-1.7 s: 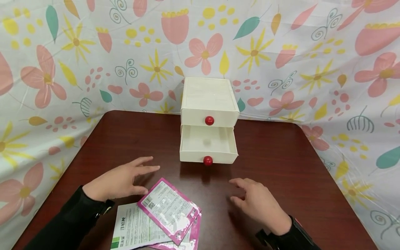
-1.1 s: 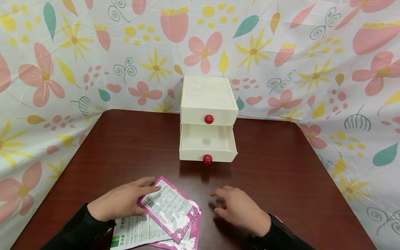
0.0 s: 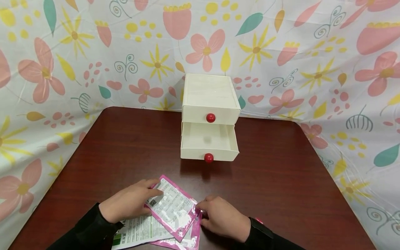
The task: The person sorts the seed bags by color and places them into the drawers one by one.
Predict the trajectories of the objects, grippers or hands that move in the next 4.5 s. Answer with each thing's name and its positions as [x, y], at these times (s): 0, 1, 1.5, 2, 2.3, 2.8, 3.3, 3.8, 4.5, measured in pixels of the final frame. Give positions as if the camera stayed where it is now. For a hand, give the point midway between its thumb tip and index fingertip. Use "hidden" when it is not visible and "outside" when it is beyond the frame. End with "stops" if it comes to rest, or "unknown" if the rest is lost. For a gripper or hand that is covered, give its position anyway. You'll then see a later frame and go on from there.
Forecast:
pink-edged seed packet: [172, 207] [172, 202] [177, 198] [178, 196] [179, 196] [179, 196] [178, 196] [176, 192] [178, 193]
white and green seed packet: [141, 230] [147, 227] [164, 230] stops
left hand: [164, 205] [160, 198] [174, 200] [180, 196] [183, 198] [183, 200] [178, 200] [174, 197] [174, 201]
right hand: [204, 217] [206, 213] [195, 210] [195, 209] [195, 207] [194, 206] [196, 204] [200, 199] [203, 197]

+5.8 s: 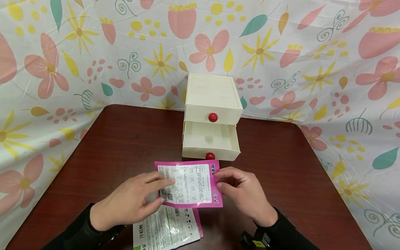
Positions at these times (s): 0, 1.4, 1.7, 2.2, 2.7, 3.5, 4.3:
pink-edged seed packet: [189, 184] [215, 167] [224, 163] [228, 159] [232, 152] [219, 152] [216, 145]
left hand: [175, 194] [165, 178] [160, 169] [158, 163] [156, 160] [152, 158] [153, 158]
right hand: [222, 182] [256, 170] [267, 168] [274, 166] [270, 168] [232, 167] [226, 157]

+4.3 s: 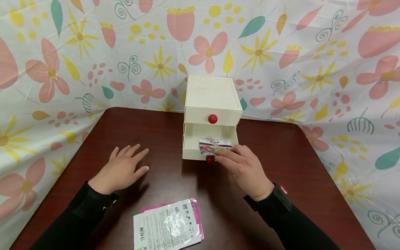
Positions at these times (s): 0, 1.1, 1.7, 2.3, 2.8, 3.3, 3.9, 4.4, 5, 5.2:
pink-edged seed packet: [215, 147] [213, 138] stops
white and green seed packet: [166, 226] [166, 226] [166, 226] [166, 226] [166, 226] [166, 226] [166, 226] [169, 224] [170, 219] [177, 218]
pink-edged seed packet: [198, 219] [198, 219] [198, 219] [198, 219] [198, 219] [198, 219] [198, 219] [200, 215] [200, 218] [147, 218]
left hand: [153, 160] [154, 159] [154, 160] [157, 165] [156, 175] [158, 184] [162, 191] [164, 192] [169, 193] [168, 191]
right hand: [225, 158] [223, 151] [223, 149] [221, 163] [220, 171] [220, 180] [208, 201] [208, 207] [202, 206] [209, 205]

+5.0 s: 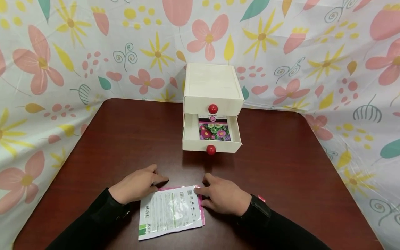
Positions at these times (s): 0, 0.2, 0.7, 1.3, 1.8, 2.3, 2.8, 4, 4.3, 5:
white and green seed packet: [171, 212] [178, 211] [199, 195] [202, 193] [217, 191] [230, 187] [235, 182] stops
pink-edged seed packet: [201, 210] [148, 211] [164, 205] [168, 204] [170, 201] [170, 201] [170, 201] [174, 200] stops
left hand: [169, 186] [169, 184] [163, 181] [174, 194] [171, 198] [171, 197] [164, 191] [164, 199] [165, 199] [171, 199]
right hand: [203, 198] [210, 197] [231, 189] [213, 197] [226, 195] [235, 188] [242, 183] [208, 206] [206, 205] [198, 206]

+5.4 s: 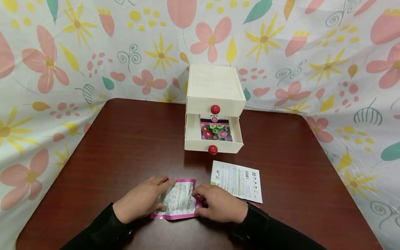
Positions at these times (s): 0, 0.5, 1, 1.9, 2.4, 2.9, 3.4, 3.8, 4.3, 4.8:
pink-edged seed packet: [177, 199] [178, 199] [178, 197] [180, 193] [184, 188] [192, 182] [202, 172] [218, 159] [232, 150] [225, 150]
left hand: [177, 196] [179, 192] [179, 191] [175, 180] [174, 179] [168, 181] [167, 167] [170, 156] [169, 149] unknown
right hand: [199, 205] [199, 201] [202, 195] [209, 187] [212, 185] [219, 182] [234, 176] [258, 170] [266, 168] [240, 168]

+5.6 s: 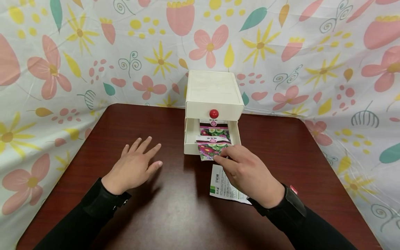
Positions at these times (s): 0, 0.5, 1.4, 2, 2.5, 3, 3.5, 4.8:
pink-edged seed packet: [214, 149] [214, 142] [215, 135] stops
right hand: [224, 160] [224, 154] [225, 148] [225, 147] [225, 147] [226, 149] [225, 154] [221, 158]

